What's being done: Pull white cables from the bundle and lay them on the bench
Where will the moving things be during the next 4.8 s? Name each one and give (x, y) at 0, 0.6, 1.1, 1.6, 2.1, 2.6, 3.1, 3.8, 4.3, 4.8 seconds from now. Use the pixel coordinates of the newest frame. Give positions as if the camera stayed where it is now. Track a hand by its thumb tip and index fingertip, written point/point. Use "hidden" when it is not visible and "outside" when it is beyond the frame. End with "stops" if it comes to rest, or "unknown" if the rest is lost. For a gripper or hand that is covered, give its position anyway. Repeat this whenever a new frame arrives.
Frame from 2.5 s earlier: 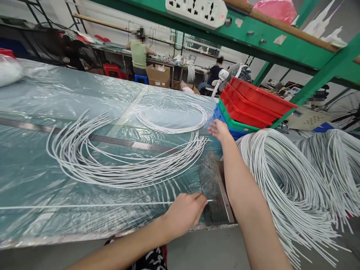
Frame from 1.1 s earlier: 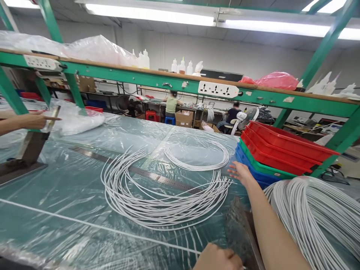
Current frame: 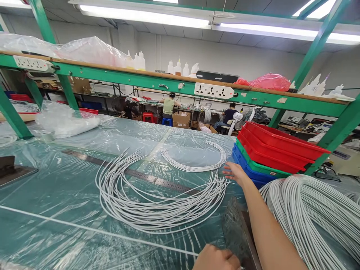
white cable: (82, 227) (84, 228) (85, 229) (87, 227) (88, 224) (90, 224) (106, 214) (135, 186) (153, 200) hidden
right hand: (225, 163)/(225, 163) (224, 163)/(224, 164) (223, 163)/(223, 165) (221, 165)/(220, 167) (206, 170)/(207, 178) (203, 177)/(204, 181) (218, 159)/(223, 165) (233, 159)/(233, 164) (229, 165)/(229, 165) (228, 171)/(229, 169)

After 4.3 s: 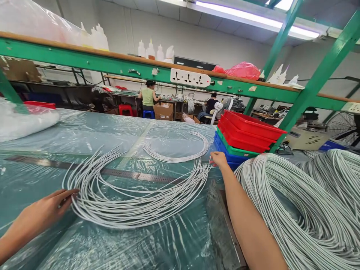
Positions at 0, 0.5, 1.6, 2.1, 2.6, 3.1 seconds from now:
white cable: hidden outside hidden (84, 227) (90, 231) (97, 228)
left hand: (74, 192)/(79, 193) (56, 222)/(66, 208) unknown

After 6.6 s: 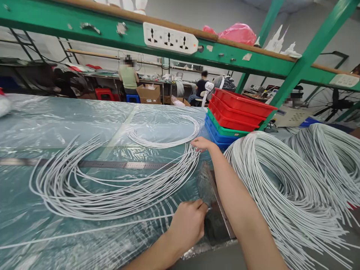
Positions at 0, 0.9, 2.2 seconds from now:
white cable: (73, 234) (80, 234) outside
left hand: (200, 214)/(203, 217) (198, 220)/(204, 218) (176, 156)/(175, 158)
right hand: (191, 143)/(191, 146) (188, 146)/(188, 148) (177, 145)/(175, 150)

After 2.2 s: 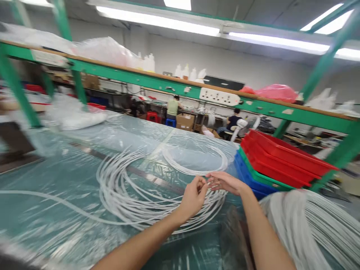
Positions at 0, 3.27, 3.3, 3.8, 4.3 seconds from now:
white cable: hidden outside outside (27, 199) (133, 231)
left hand: (210, 185)/(208, 187) outside outside (142, 239)/(141, 246) outside
right hand: (211, 175)/(208, 178) (224, 185)/(229, 183) (224, 185)/(229, 183) (222, 183)/(225, 182) (222, 175)/(223, 176)

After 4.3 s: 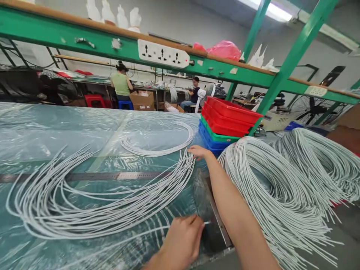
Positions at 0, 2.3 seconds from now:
white cable: (84, 258) outside
left hand: (199, 225)/(200, 233) (203, 223)/(198, 224)
right hand: (186, 150)/(187, 151) (184, 158)/(184, 160)

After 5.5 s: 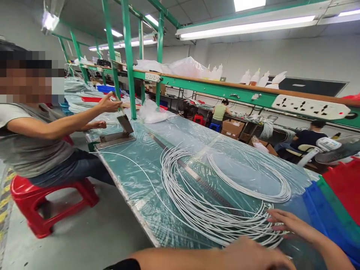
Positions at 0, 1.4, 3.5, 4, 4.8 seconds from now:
white cable: hidden hidden hidden (95, 133) (154, 179)
right hand: (267, 209)/(264, 211) (301, 208)/(304, 208) unknown

